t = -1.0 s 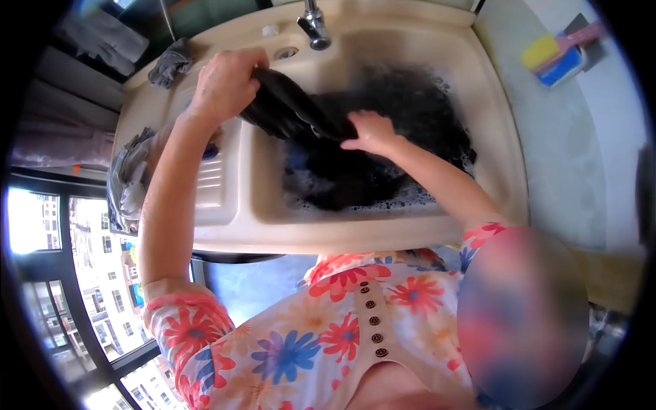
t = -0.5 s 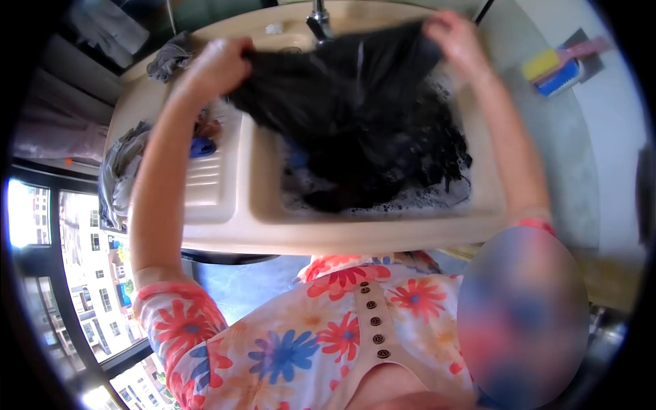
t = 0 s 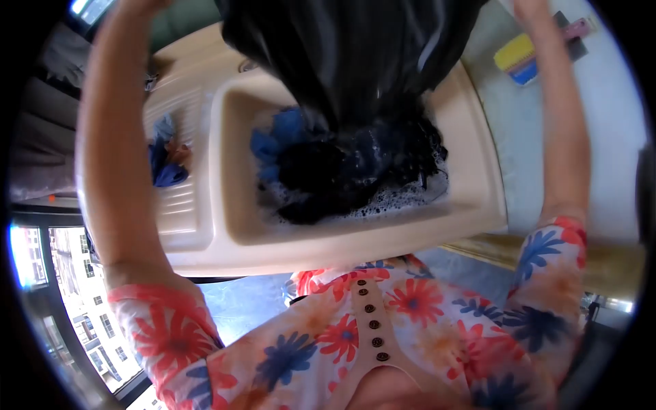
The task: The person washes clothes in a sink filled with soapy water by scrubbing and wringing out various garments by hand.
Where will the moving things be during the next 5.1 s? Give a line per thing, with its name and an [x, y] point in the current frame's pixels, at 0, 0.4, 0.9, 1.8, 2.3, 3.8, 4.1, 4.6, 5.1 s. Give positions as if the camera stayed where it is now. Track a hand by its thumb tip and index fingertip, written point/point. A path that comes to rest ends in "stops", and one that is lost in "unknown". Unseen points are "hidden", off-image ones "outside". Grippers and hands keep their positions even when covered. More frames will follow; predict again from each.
dark grey garment: [348, 51] [358, 135] [363, 122] [365, 132] [370, 130] [357, 117] [356, 147] outside [352, 114]
left hand: outside [334, 138]/[331, 132] [331, 125]/[321, 123] [362, 157]/[357, 147] [359, 116]/[359, 113] [325, 149]/[326, 143] [326, 151]/[325, 145] [325, 155]/[328, 148] [327, 157]/[327, 150]
right hand: outside [380, 133]/[378, 128] [398, 124]/[393, 119] [379, 126]/[351, 120] [369, 127]/[363, 105] [374, 94]/[366, 76] [361, 122]/[362, 113] unknown

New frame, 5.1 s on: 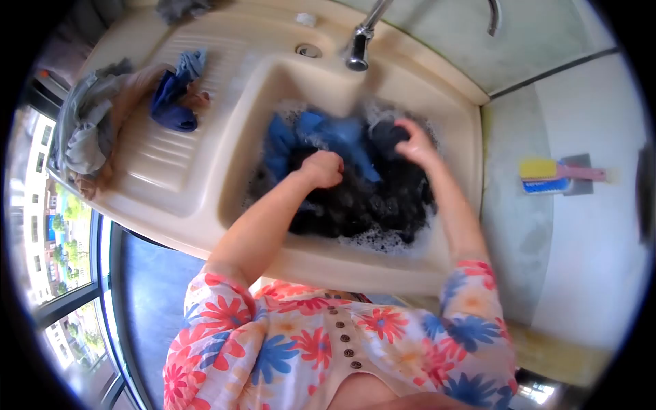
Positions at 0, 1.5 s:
dark grey garment: [377, 149] [397, 147]
left hand: [338, 177]/[339, 170] [408, 125]/[416, 112]
right hand: [400, 146]/[398, 124] [390, 187]/[420, 128]

